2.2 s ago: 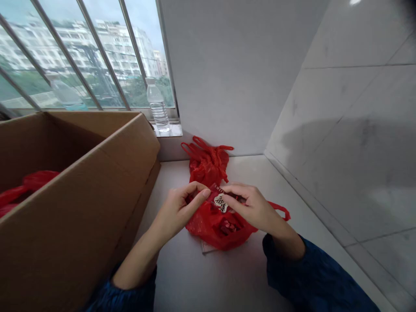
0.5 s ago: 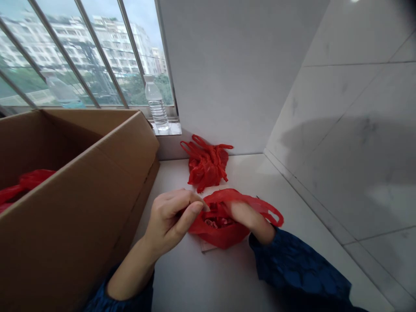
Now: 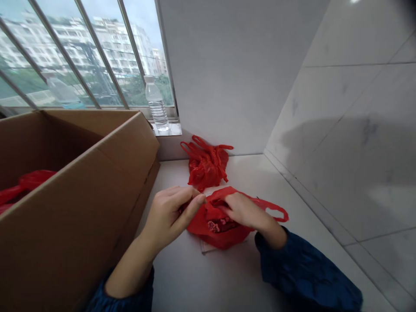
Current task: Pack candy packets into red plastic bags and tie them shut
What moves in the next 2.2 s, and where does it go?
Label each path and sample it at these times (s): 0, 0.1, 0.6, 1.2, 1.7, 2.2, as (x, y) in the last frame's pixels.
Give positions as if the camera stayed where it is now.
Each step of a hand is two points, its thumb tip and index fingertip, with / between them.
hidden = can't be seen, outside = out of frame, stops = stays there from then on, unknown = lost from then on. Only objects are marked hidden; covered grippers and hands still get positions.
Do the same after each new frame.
left hand: (202, 198)/(201, 208) (203, 196)/(200, 204) (213, 204)/(215, 201) (212, 198)/(206, 206) (213, 198)/(207, 205) (210, 193)/(205, 201)
right hand: (218, 208)/(213, 206) (222, 210)/(216, 206) (224, 212)/(220, 204) (222, 195)/(224, 202) (218, 199)/(216, 202) (224, 186)/(215, 194)

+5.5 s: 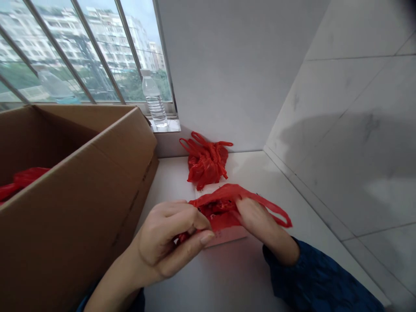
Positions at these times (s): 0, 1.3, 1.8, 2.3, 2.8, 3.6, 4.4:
red plastic bag of candy: (222, 208) (225, 213) (221, 205) (217, 218) (213, 212) stops
left hand: (208, 230)/(203, 244) (222, 172)/(226, 160) (217, 187)/(217, 173) (219, 185)/(219, 176) (206, 175)/(212, 171) (184, 170)/(184, 166) (210, 201)/(210, 189)

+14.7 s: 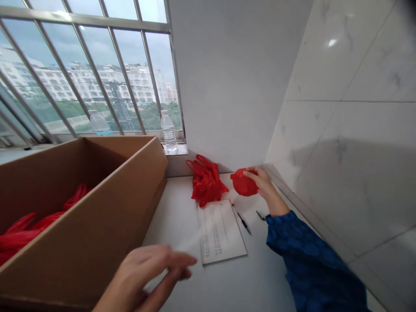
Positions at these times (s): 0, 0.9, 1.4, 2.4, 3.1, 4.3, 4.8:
red plastic bag of candy: (244, 182) (213, 209) (211, 201) (214, 204) (212, 208) (222, 215) (217, 226)
right hand: (243, 171)/(244, 170) (229, 201)/(226, 203) (245, 201)/(244, 202) (243, 201)/(241, 201) (220, 214)/(219, 215) (230, 242)/(224, 201) (235, 240)/(229, 207)

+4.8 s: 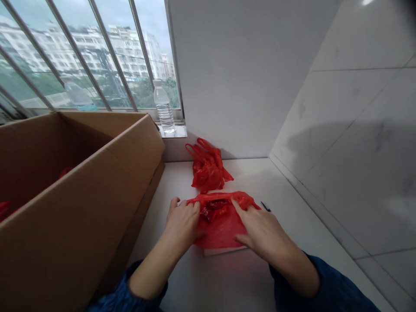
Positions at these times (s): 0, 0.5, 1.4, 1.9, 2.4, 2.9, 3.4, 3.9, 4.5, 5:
red plastic bag of candy: (220, 222) (219, 218) (220, 213) (222, 223) stops
red candy packet with white square label: hidden hidden (214, 206) (219, 202) (219, 198) (219, 195) (219, 196) (217, 194) (226, 193) (225, 194)
left hand: (201, 231)/(200, 216) (202, 231)/(203, 202) (202, 215)/(201, 197) (212, 202)/(212, 204) (209, 195)/(200, 211) (209, 192)/(203, 208) (209, 191)/(202, 207) (205, 189)/(202, 204) (208, 189)/(210, 192) (206, 194)/(206, 199)
right hand: (239, 236)/(233, 200) (230, 232)/(223, 198) (221, 212)/(216, 206) (227, 199)/(222, 198) (230, 190)/(232, 202) (231, 188)/(224, 185) (232, 188)/(225, 185) (235, 188)/(230, 178) (225, 198)/(223, 187) (231, 193)/(225, 191)

